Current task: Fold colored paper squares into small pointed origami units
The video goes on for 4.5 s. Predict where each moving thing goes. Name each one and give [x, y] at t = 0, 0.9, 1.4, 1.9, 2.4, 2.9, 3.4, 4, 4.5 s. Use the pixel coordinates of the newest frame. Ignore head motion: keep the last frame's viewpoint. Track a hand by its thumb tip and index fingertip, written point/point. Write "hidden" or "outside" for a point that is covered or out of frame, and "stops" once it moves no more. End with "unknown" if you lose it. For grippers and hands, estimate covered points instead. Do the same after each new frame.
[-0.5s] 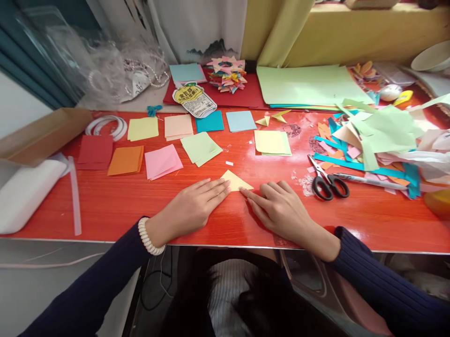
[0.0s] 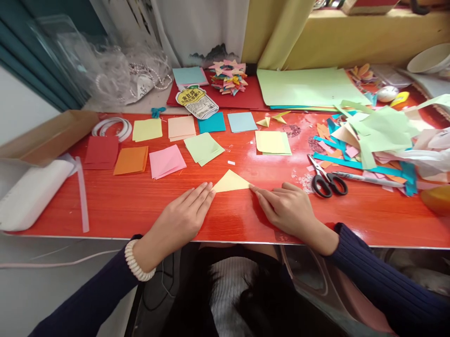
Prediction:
pale yellow origami paper: [231, 183] [249, 170] [250, 178] [251, 187] [246, 184] [245, 177] [241, 167] stops
left hand: [197, 210]/[212, 193] [242, 170]/[257, 160] [295, 138]/[294, 142] [262, 171]/[261, 174] [235, 174]/[241, 181] [235, 186]/[232, 183] [235, 175]/[233, 178] [236, 178]/[232, 179] [237, 172]/[227, 179]
right hand: [260, 195]/[252, 186] [255, 157]/[246, 147] unknown

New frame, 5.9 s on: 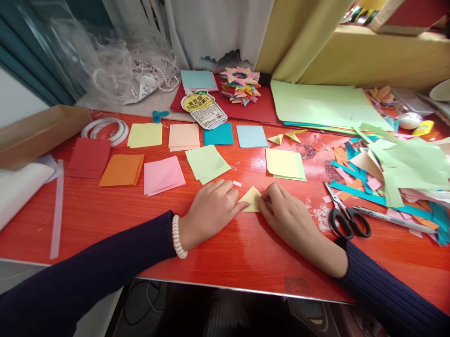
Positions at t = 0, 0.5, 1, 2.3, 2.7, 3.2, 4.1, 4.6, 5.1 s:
pale yellow origami paper: [252, 200] [251, 198] [249, 207] [252, 212] [256, 207] [258, 207] [255, 204] [255, 200] [257, 189]
left hand: [249, 203]/[231, 205] [247, 203]/[231, 204] [251, 206]/[244, 196] [255, 200]/[250, 208] [258, 207]/[243, 216] [258, 214]/[244, 228] [250, 212]/[235, 218] [255, 205]/[244, 215] [256, 196]/[252, 209]
right hand: [262, 198]/[267, 205] [262, 198]/[265, 192] [259, 205]/[261, 202] [257, 205]/[261, 219] [261, 201]/[263, 216] [264, 200]/[262, 209] [261, 197]/[259, 211] [261, 202]/[256, 201] [263, 196]/[260, 204]

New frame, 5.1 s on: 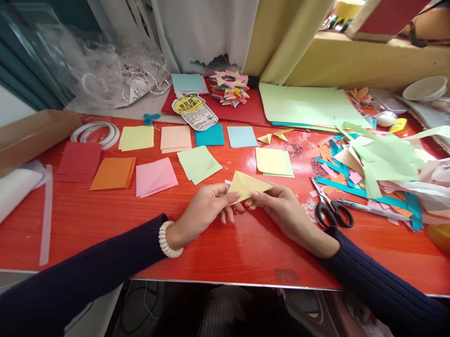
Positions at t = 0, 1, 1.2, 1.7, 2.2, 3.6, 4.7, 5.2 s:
pale yellow origami paper: [245, 186] [241, 197] [241, 197] [242, 199] [242, 199] [237, 223] [247, 193] [245, 194]
left hand: [244, 193]/[242, 206] [241, 186]/[231, 199] [242, 186]/[233, 199] [244, 189]/[230, 201] [244, 190]/[231, 203] [229, 167]/[223, 171] [242, 190]/[237, 186] [240, 191]/[234, 195]
right hand: [251, 193]/[249, 200] [253, 189]/[250, 199] [253, 188]/[250, 199] [256, 186]/[251, 200] [257, 185]/[251, 200] [240, 216]/[255, 238] [253, 190]/[246, 195] [251, 195]/[248, 201]

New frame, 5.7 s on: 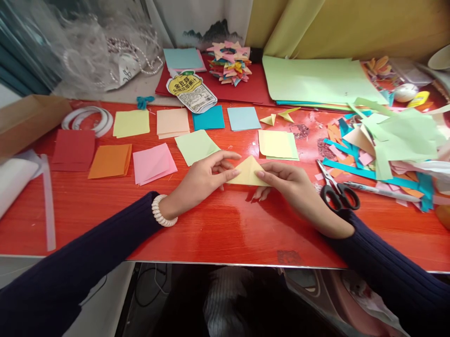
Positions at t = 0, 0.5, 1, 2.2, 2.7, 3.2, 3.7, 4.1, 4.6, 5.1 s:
pale yellow origami paper: [250, 173] [247, 182] [236, 191] [235, 184] [233, 183] [237, 184] [237, 194] [239, 187] [238, 186] [238, 181]
left hand: [241, 172]/[242, 161] [238, 174]/[240, 185] [227, 180]/[242, 180] [222, 194]/[232, 200] [218, 196]/[234, 203] [220, 200]/[235, 204] [212, 189]/[219, 204] [223, 190]/[226, 193] [223, 203]/[234, 199] [217, 193]/[236, 193]
right hand: [257, 170]/[250, 175] [253, 183]/[249, 161] [258, 203]/[243, 200] [243, 192]/[242, 196] [242, 190]/[243, 193] [247, 191]/[251, 184] [255, 195]/[243, 186] [252, 210]/[243, 190] [255, 209]/[243, 196] [252, 204]/[241, 185]

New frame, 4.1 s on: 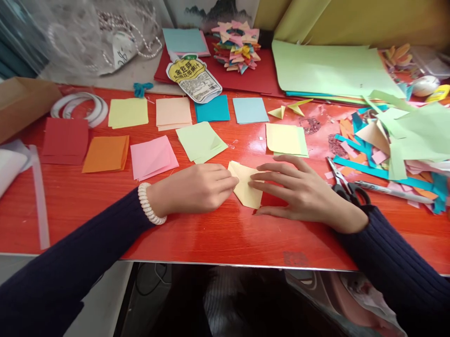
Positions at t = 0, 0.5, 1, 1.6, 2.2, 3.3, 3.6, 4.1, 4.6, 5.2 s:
pale yellow origami paper: [245, 184] [244, 184] [245, 179] [245, 172] [243, 174] [243, 174] [243, 173] [245, 175] [247, 176] [248, 182]
left hand: [229, 188]/[231, 191] [228, 202]/[239, 197] [222, 190]/[241, 192] [233, 190]/[237, 187] [227, 197]/[230, 198] [227, 202]/[240, 197] [227, 203]/[240, 196] [228, 202]/[238, 196] [228, 202]/[237, 198] [227, 196]/[240, 192]
right hand: [259, 209]/[249, 188] [261, 208]/[249, 195] [259, 203]/[248, 183] [256, 196]/[250, 186] [252, 194]/[248, 194] [248, 189]/[253, 194] [249, 188]/[253, 192] [254, 192]/[257, 195] [270, 185]/[273, 192] [261, 199]/[248, 199]

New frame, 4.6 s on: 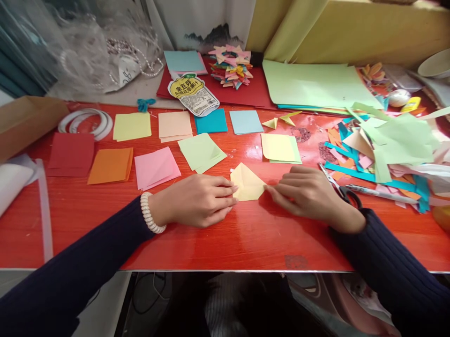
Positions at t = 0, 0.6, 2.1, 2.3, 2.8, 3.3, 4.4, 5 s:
pale yellow origami paper: [246, 183] [247, 188] [245, 189] [245, 190] [246, 189] [250, 190] [240, 204] [241, 204]
left hand: [229, 208]/[238, 205] [228, 203]/[241, 198] [221, 201]/[246, 203] [224, 204]/[247, 206] [226, 205]/[246, 205] [227, 201]/[241, 204] [230, 217]/[238, 204] [226, 214]/[236, 204]
right hand: [268, 191]/[272, 198] [261, 205]/[248, 205] [250, 192]/[253, 197] [250, 192]/[253, 196] [249, 190]/[259, 194] [261, 179]/[253, 170] [259, 215]/[249, 212] [262, 213]/[248, 210]

